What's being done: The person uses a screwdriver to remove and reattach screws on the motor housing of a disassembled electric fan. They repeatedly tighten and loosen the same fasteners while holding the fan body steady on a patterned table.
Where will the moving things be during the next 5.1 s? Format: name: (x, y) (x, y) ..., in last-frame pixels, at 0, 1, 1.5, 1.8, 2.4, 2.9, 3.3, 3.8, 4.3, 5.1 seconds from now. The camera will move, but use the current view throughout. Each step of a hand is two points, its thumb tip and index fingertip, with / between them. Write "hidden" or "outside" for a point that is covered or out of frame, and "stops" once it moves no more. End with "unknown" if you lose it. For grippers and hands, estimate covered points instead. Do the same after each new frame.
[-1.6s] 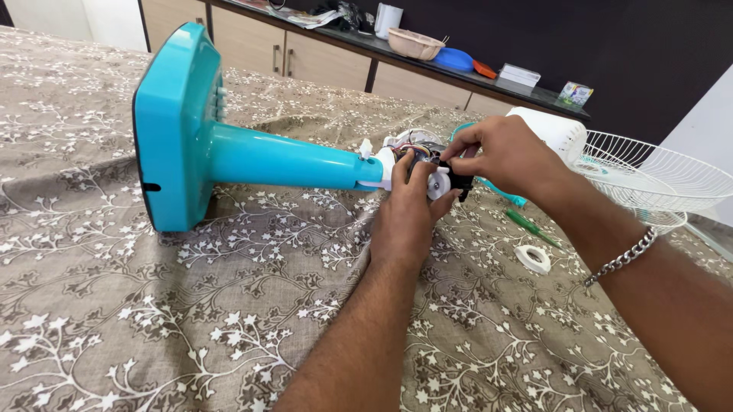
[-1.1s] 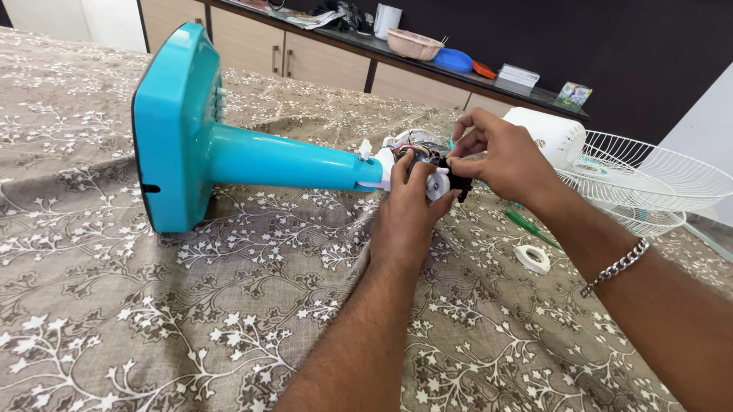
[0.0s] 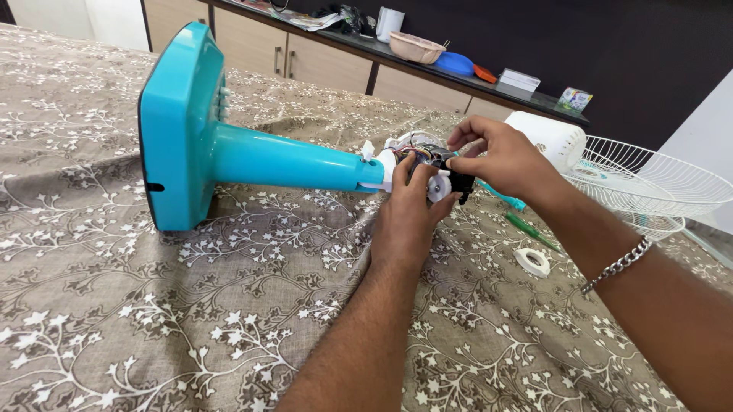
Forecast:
green-handled screwdriver: (530, 231) (525, 207) (522, 154) (489, 177) (492, 180) (491, 179) (488, 175) stops
left hand: (457, 200)/(434, 173) (456, 197)/(446, 161) (455, 195)/(439, 162) (456, 195)/(439, 161) (455, 195)/(440, 161) (457, 196)/(443, 161) (459, 197)/(444, 164) (459, 197)/(443, 162) (459, 195)/(442, 163) (461, 197)/(435, 169)
right hand: (454, 164)/(453, 148) (525, 221)/(528, 222) (516, 157)/(532, 145) (483, 182)/(504, 170) (486, 185)/(506, 174) (484, 184)/(506, 175) (480, 180)/(498, 173) (484, 172)/(501, 149) (486, 170)/(499, 140) (475, 173)/(486, 164)

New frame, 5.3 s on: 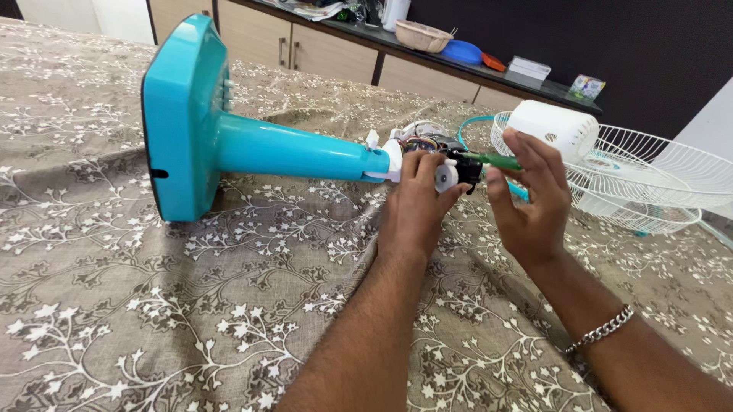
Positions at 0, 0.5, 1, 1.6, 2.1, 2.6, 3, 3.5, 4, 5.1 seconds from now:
right hand: (493, 172)/(506, 139) (500, 176)/(513, 137) (499, 178)/(505, 147) (496, 163)/(508, 131) (488, 166)/(498, 139) (497, 170)/(505, 143) (506, 167)/(513, 136) (507, 169)/(507, 140) (489, 159)/(513, 115) (469, 164)/(475, 141)

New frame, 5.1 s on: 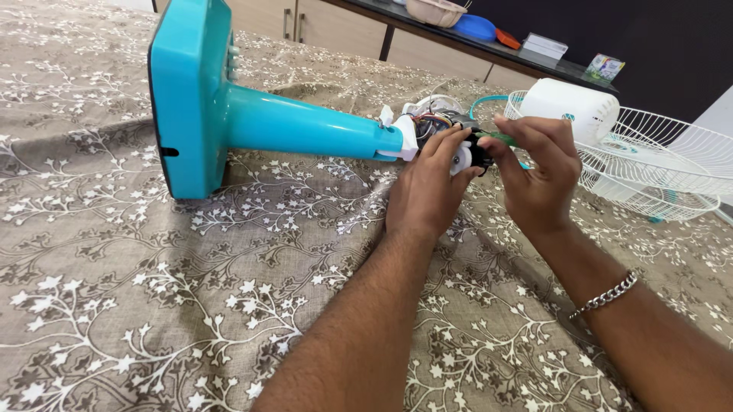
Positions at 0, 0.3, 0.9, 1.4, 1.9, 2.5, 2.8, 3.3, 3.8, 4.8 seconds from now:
green-handled screwdriver: (498, 136) (504, 137) (498, 136) (496, 136) (499, 131) (504, 137) (537, 129) (536, 160) (535, 182) (524, 189)
left hand: (481, 174)/(464, 130) (477, 175)/(462, 131) (477, 171)/(455, 139) (476, 169)/(454, 140) (473, 169)/(452, 140) (475, 170)/(452, 141) (476, 171)/(457, 138) (462, 190)/(460, 146) (451, 204)/(462, 151) (355, 112)/(300, 155)
right hand: (488, 141)/(497, 116) (501, 140)/(512, 114) (502, 141)/(507, 134) (502, 142)/(508, 135) (506, 138)/(513, 128) (499, 141)/(522, 134) (549, 115)/(581, 102) (574, 144)/(563, 136) (517, 192)/(516, 169) (515, 157)/(503, 164)

